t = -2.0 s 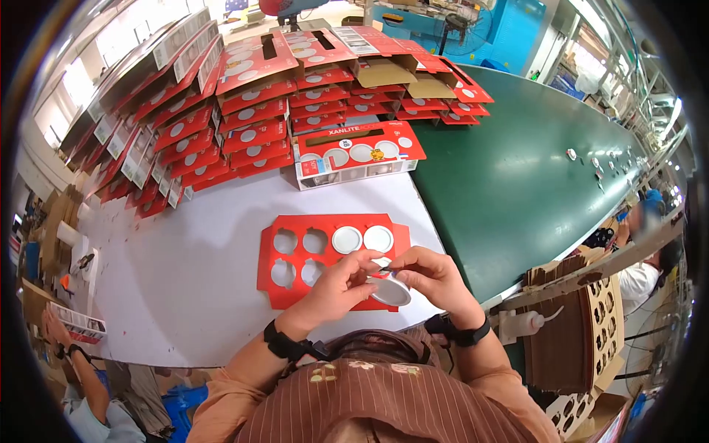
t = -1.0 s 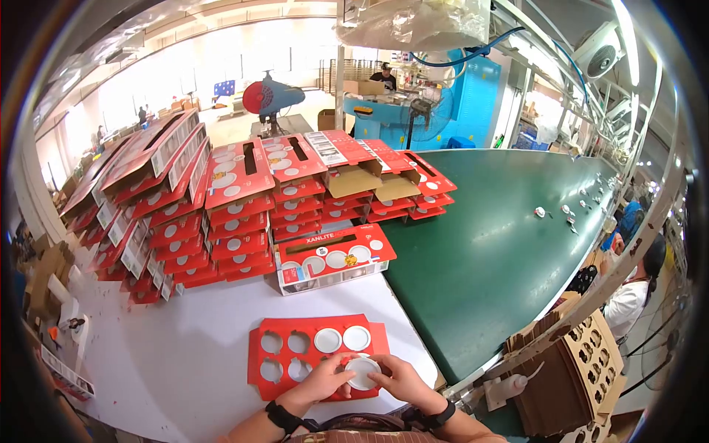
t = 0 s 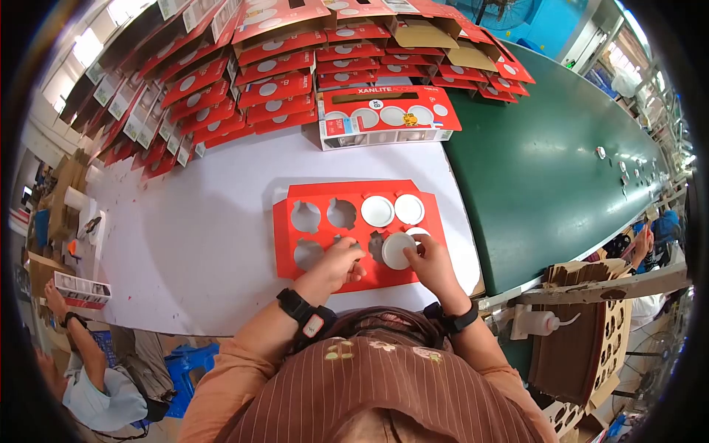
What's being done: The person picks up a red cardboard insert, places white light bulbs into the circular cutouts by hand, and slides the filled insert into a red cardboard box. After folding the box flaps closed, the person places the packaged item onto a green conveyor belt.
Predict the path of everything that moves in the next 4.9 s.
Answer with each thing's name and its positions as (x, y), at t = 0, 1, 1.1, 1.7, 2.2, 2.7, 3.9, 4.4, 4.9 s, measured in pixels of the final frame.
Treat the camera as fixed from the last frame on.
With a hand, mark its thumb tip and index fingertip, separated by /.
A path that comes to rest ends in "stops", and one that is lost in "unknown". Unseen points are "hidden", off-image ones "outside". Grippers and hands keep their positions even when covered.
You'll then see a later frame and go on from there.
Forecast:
red cardboard insert: (359, 234) (365, 242) (366, 241) (370, 237) (373, 238) stops
left hand: (364, 251)/(363, 246) (375, 267)/(368, 262) (377, 269)/(369, 263) (378, 263)/(374, 259) (382, 263)/(375, 258) (385, 261)/(377, 253) (296, 234)/(297, 227) (254, 239)/(249, 229) (259, 240)/(254, 228)
right hand: (407, 249)/(413, 240) (394, 259)/(405, 248) (393, 258)/(403, 250) (406, 268)/(409, 251) (407, 278)/(411, 254) (429, 259)/(430, 246) (493, 246)/(491, 244) (506, 176)/(514, 176) (519, 143)/(524, 157)

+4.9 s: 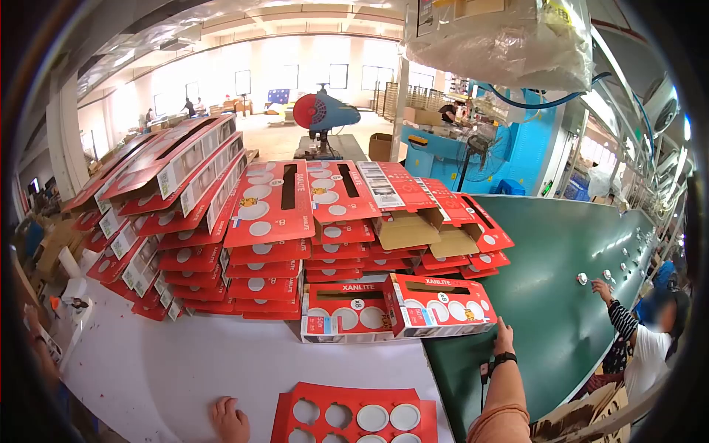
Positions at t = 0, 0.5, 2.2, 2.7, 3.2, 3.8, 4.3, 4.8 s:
red Xanlite cardboard box: (441, 306) (435, 306) (370, 298) stops
right hand: (499, 316)/(506, 325) (490, 323)/(490, 315) unknown

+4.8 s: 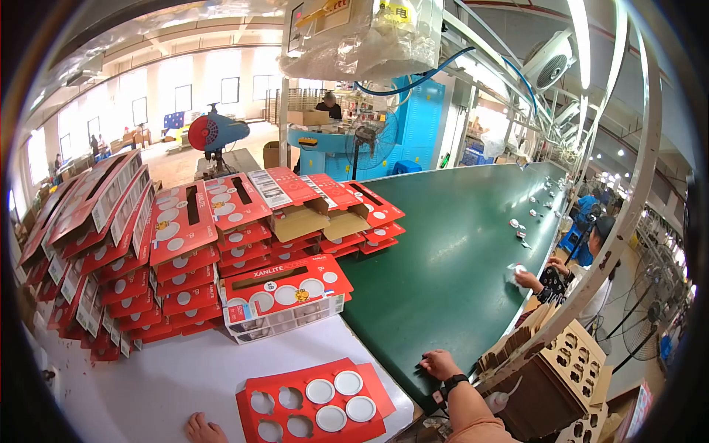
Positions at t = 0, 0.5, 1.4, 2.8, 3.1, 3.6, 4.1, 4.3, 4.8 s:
round white light bulb: (518, 269) (518, 269) (518, 269) (518, 269) (518, 269) (518, 269) (518, 269) (518, 269) (473, 293)

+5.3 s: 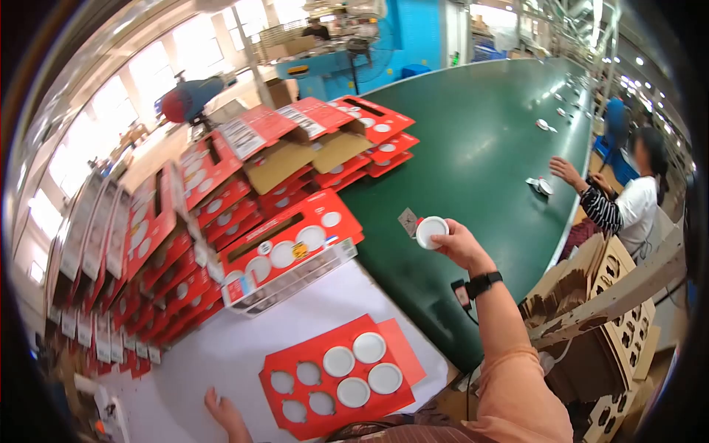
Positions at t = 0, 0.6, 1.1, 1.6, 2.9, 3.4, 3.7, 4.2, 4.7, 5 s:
round white light bulb: (432, 233) outside outside outside (298, 441) (302, 423) (312, 416) (315, 425) (316, 417) (321, 393)
left hand: (224, 400)/(214, 391) (313, 409)/(299, 389) (313, 423)/(299, 411) (335, 418)/(317, 386) (312, 418)/(317, 398) (309, 403)/(302, 383) (324, 403)/(314, 381) (322, 416)/(318, 399) (320, 411)/(316, 394) (307, 393)/(299, 380)
right hand: (432, 237)/(433, 229) (327, 412)/(319, 393) (325, 425)/(316, 415) (332, 411)/(324, 397) (334, 421)/(336, 416) (333, 403)/(328, 398) (330, 403)/(328, 389) (331, 414)/(329, 398) (336, 411)/(334, 396) (334, 384)/(336, 372)

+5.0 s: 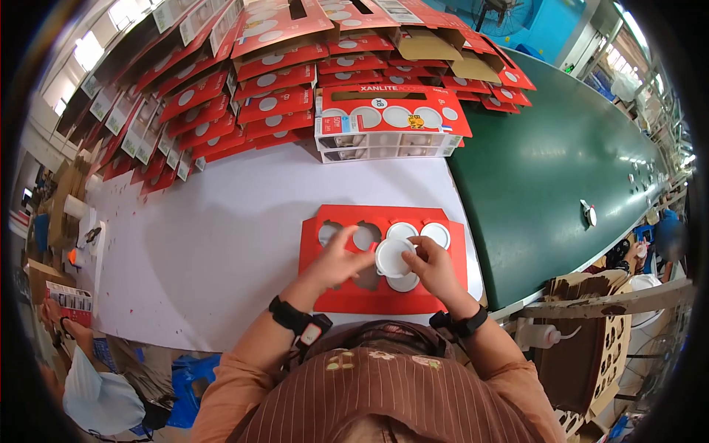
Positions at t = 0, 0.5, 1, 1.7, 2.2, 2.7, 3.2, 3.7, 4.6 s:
red cardboard insert: (383, 258) (383, 261) (386, 261) (386, 262) (390, 264) (381, 251) (371, 239) (367, 244) (376, 241)
round white light bulb: (394, 257) (380, 241) (372, 244) (371, 245) (374, 247) (360, 225) stops
round white light bulb: (589, 216) (589, 216) (589, 216) (589, 216) (589, 216) (589, 216) (589, 216) (585, 220) (515, 154)
left hand: (372, 253)/(362, 239) (348, 242)/(346, 241) (356, 251)/(350, 243) (362, 252)/(353, 247) (367, 251)/(358, 249) (351, 238)/(338, 222) (336, 233)/(334, 226) (335, 235)/(331, 232) (345, 230)/(339, 207)
right hand: (404, 254)/(407, 245) (391, 237)/(396, 232) (383, 242)/(390, 236) (375, 264)/(389, 232) (375, 280)/(387, 257) (429, 245)/(431, 233) (554, 219)/(556, 225) (587, 227)/(590, 243) (503, 168)/(505, 163)

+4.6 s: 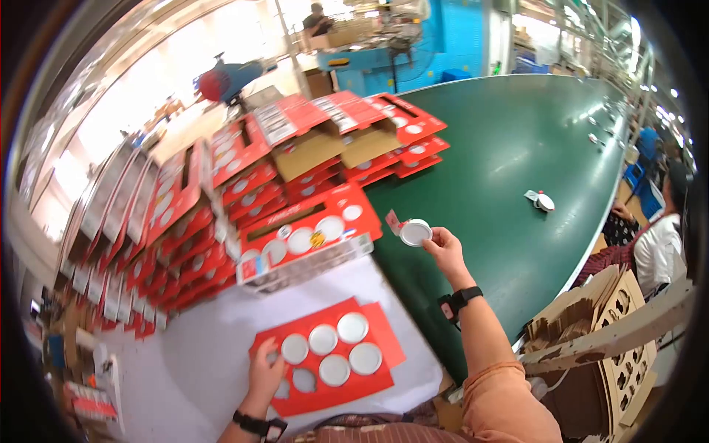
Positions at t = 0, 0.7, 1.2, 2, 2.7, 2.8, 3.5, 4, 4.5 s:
red cardboard insert: (315, 360) (315, 360) (315, 360) (318, 358) (323, 359) (324, 358) (330, 357) stops
round white light bulb: (415, 233) (308, 420) (315, 436) (312, 385) (306, 385) (308, 384) (313, 383) (318, 380) (320, 376)
left hand: (282, 358)/(272, 340) (316, 410)/(305, 372) (320, 430)/(323, 397) (289, 384)/(293, 383) (297, 392)/(297, 381) (297, 393)/(297, 381) (308, 394)/(306, 381) stops
right hand: (424, 242)/(425, 235) (331, 397)/(325, 386) (324, 404)/(323, 403) (319, 381)/(325, 371) (315, 381)/(321, 371) (317, 380)/(322, 371) (326, 389)/(323, 370) (334, 404)/(323, 388) (344, 384)/(340, 365)

